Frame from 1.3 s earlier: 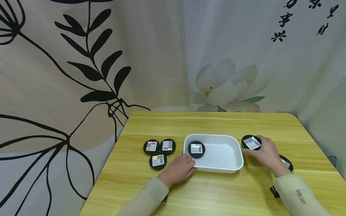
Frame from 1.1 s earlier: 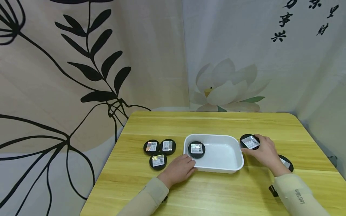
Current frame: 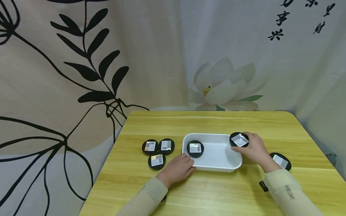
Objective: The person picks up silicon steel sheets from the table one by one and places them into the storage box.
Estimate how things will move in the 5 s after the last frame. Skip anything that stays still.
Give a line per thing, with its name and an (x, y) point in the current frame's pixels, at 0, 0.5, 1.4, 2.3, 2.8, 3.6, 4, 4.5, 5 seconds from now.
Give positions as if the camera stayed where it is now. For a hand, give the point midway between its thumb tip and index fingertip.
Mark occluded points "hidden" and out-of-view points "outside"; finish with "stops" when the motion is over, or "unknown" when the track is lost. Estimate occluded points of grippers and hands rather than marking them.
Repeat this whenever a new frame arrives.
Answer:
black round disc with barcode label: (239, 140) (236, 140) (228, 141) (223, 144) (221, 144) (219, 146) (217, 147) stops
right hand: (235, 140) (231, 140) (224, 140) (218, 144) (216, 145) (214, 147) (213, 148) stops

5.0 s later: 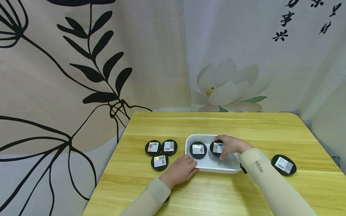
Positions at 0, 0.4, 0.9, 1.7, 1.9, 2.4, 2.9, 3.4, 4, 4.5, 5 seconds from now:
black round disc with barcode label: (218, 148) (216, 148) (214, 148) (207, 148) (205, 148) (202, 148) (199, 147) stops
right hand: (213, 149) (212, 149) (210, 149) (203, 149) (201, 149) (199, 150) (196, 149) (193, 148) (193, 148) (197, 145) (203, 146)

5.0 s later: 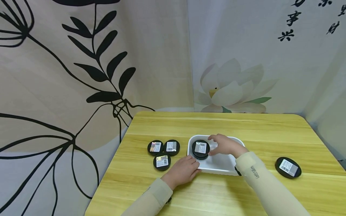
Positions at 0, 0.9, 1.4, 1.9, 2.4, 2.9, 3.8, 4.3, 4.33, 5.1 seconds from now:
right hand: (205, 146) (211, 149) (214, 151) (217, 153) (218, 155) (220, 154) (225, 156) (227, 156) (227, 156) (232, 156)

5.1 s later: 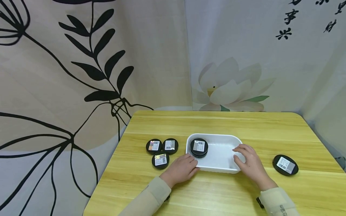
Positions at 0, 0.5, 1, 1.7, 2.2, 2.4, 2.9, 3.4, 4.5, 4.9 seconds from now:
right hand: (230, 154) (233, 154) (238, 154) (243, 154) (247, 155) (249, 155) (255, 155) (259, 155) (270, 158) (274, 159)

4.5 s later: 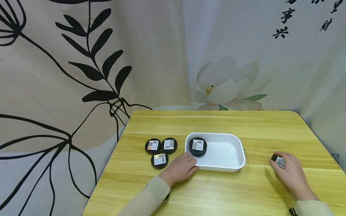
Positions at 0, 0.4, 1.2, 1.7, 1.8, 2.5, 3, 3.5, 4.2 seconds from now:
right hand: (269, 156) (272, 157) (278, 158) (279, 160) stops

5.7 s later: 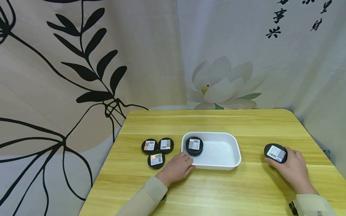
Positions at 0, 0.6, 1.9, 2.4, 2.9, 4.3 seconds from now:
black round disc with barcode label: (276, 153) (272, 152) (267, 150) (265, 149) (263, 147) (255, 144)
right hand: (272, 154) (269, 153) (264, 151) (262, 149) (260, 148) (252, 144)

